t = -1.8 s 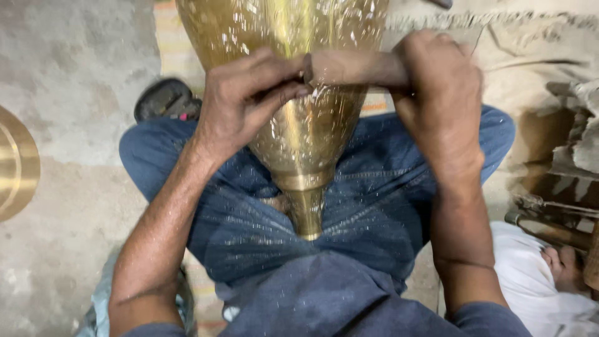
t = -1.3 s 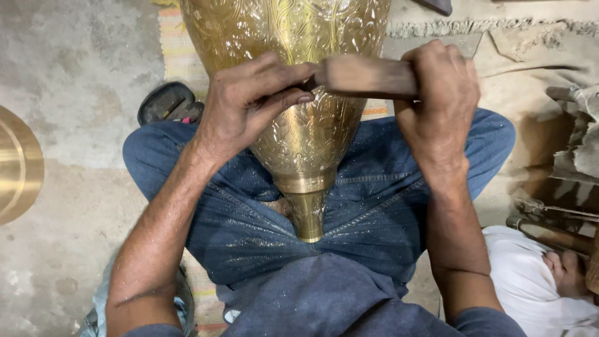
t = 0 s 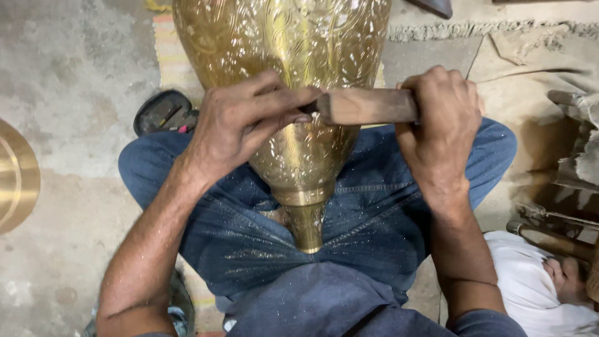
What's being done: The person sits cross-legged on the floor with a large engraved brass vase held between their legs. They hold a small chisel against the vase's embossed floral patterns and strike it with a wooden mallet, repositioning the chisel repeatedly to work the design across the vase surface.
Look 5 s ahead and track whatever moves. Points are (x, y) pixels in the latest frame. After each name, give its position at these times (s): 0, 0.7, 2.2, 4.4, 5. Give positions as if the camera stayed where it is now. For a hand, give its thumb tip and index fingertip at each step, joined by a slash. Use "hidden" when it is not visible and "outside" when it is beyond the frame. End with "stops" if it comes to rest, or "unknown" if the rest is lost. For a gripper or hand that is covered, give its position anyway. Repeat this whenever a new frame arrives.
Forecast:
wooden mallet: (393, 106) (382, 83) (368, 17) hidden (379, 21)
small metal chisel: (307, 108) (278, 95) (280, 78) (285, 76) (290, 74)
left hand: (299, 122)/(314, 92) (292, 98)/(282, 79) (292, 88)/(279, 69) (293, 88)/(283, 69) (295, 86)/(288, 76)
right hand: (400, 101)/(413, 91) (395, 89)/(403, 75) (387, 8)/outside unknown

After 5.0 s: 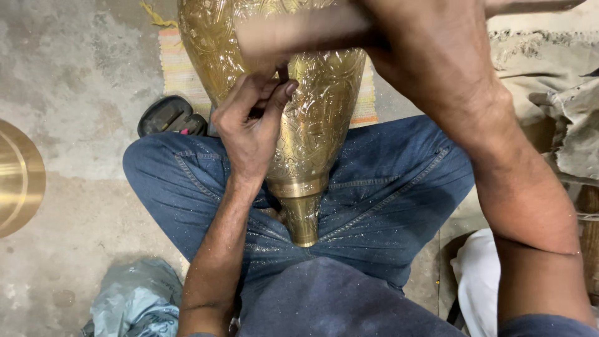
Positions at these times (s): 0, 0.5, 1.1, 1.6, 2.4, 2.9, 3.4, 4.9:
wooden mallet: (360, 23) (363, 28) (366, 29) (369, 52) (376, 37) (425, 33) (458, 20) (357, 86)
small metal chisel: (283, 74) (284, 73) (288, 74) (284, 84) (296, 77) (303, 79) (310, 78) (279, 97)
left hand: (287, 85)/(281, 76) (287, 86)/(281, 81) (291, 89)/(285, 69) (293, 89)/(289, 75) (297, 94)/(293, 69) (303, 95)/(301, 65) (312, 96)/(312, 64) (286, 107)/(289, 81)
right hand: (366, 28)/(374, 15) (368, 28)/(372, 13) (364, 34)/(371, 7) (364, 43)/(378, 29) (373, 48)/(383, 29) (391, 70)/(403, 58) (399, 72)/(413, 55) (374, 96)/(387, 64)

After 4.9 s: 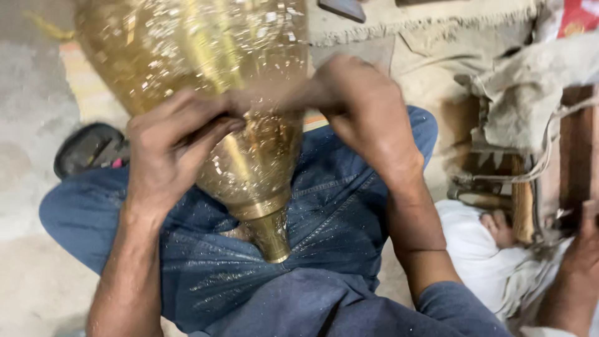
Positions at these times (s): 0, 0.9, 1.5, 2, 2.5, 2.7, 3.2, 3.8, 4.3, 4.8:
wooden mallet: (304, 94) (323, 55) (310, 52) (307, 53) (301, 18) (315, 19) (308, 58) (335, 31) (342, 30) (350, 31)
small metal chisel: (223, 116) (124, 98) (223, 86) (239, 97) (239, 89) (242, 94) (243, 100) (247, 90) stops
left hand: (233, 125)/(231, 97) (151, 103)/(132, 83) (231, 92)/(215, 70) (246, 107)/(232, 84) (249, 110)/(234, 84) (250, 111)/(238, 88) (250, 113)/(239, 90) (252, 110)/(242, 84) stops
right hand: (323, 101)/(331, 69) (323, 71)/(331, 56) (319, 66)/(325, 53) (317, 67)/(323, 51) (311, 27)/outside (324, 22)/outside (307, 52)/(322, 32) (310, 55)/(318, 38) (318, 53)/(321, 41) (319, 59)/(331, 49)

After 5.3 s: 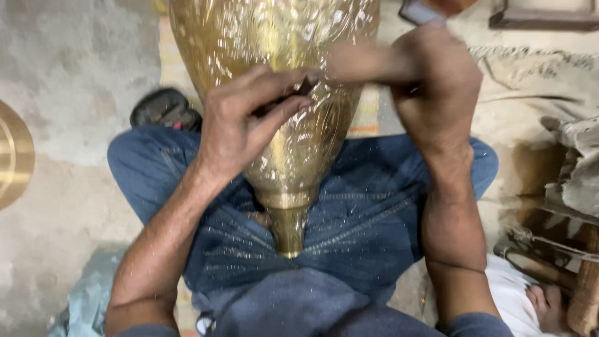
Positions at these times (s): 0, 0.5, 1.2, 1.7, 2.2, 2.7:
wooden mallet: (393, 66) (374, 78) (399, 76) (371, 85) (369, 83) (389, 77)
small metal chisel: (305, 87) (292, 96) (307, 91) (292, 101) (304, 90) (302, 81)
left hand: (302, 104)/(301, 75) (301, 108)/(298, 83) (303, 109)/(304, 79) (302, 111)/(301, 88) (300, 103)/(302, 78) (303, 97)/(303, 68)
right hand: (386, 64)/(403, 58) (385, 65)/(395, 65) (375, 79)/(394, 64) (376, 79)/(388, 74) (384, 90)/(388, 80) (392, 74)/(408, 66)

